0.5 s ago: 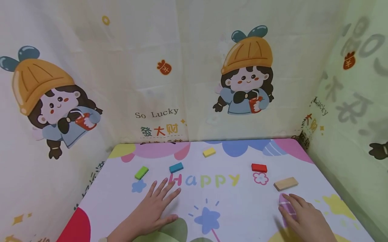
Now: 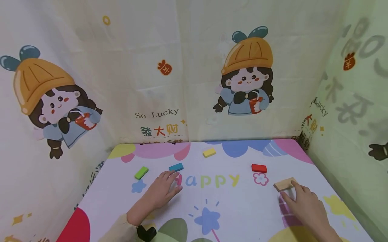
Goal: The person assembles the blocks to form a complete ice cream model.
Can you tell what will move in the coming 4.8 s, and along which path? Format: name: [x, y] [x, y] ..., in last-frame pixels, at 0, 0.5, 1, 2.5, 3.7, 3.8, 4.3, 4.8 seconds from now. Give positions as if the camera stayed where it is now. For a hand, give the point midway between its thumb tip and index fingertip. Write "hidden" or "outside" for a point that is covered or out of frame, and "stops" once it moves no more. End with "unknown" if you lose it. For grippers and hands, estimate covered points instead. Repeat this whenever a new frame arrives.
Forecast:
plain wooden block: [285, 184] [284, 185] [276, 186] [224, 209] stops
blue block: [176, 167] [176, 168] [176, 168] [186, 171] [218, 186] [220, 189] [221, 193] [221, 193]
left hand: [179, 183] [174, 175] [172, 170] [181, 172] [214, 188] [215, 190] [217, 194] [221, 201]
right hand: [290, 190] [285, 189] [280, 190] [227, 216] [224, 218] [224, 218] [225, 217] [227, 215]

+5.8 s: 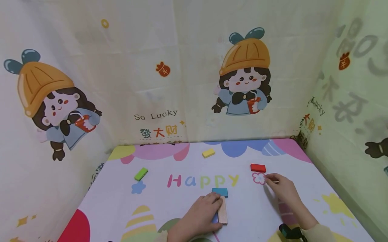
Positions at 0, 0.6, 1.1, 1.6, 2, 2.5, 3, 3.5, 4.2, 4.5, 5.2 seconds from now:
red block: [258, 168] [258, 168] [257, 168] [250, 171] [239, 175] [228, 180] [222, 182] [219, 185] stops
right hand: [268, 180] [269, 170] [266, 170] [259, 172] [247, 176] [235, 180] [228, 182] [226, 186] [226, 185] [227, 178] [216, 158]

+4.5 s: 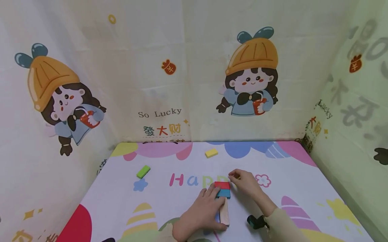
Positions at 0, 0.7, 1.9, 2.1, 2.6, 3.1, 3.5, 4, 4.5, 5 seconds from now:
yellow block: [212, 153] [212, 153] [217, 165] [218, 168] [219, 176] [220, 179] stops
left hand: [227, 220] [227, 218] [226, 220] [225, 219] [225, 219] [225, 220] [225, 219] [191, 195] [154, 175] [143, 173]
right hand: [230, 179] [219, 159] [221, 168] [220, 170] [220, 178] [222, 181] [222, 181] [223, 198] [223, 205] [223, 208]

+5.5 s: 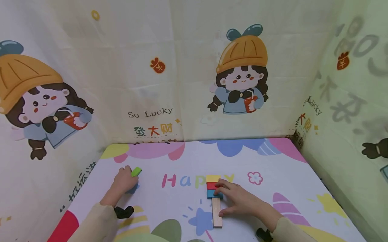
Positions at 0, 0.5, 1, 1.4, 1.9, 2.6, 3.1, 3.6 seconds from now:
green block: [136, 173] [145, 170] [161, 168] [179, 168] [197, 169] [213, 172] stops
left hand: [130, 177] [139, 173] [156, 170] [175, 169] [194, 169] [209, 172] [210, 174] [211, 174]

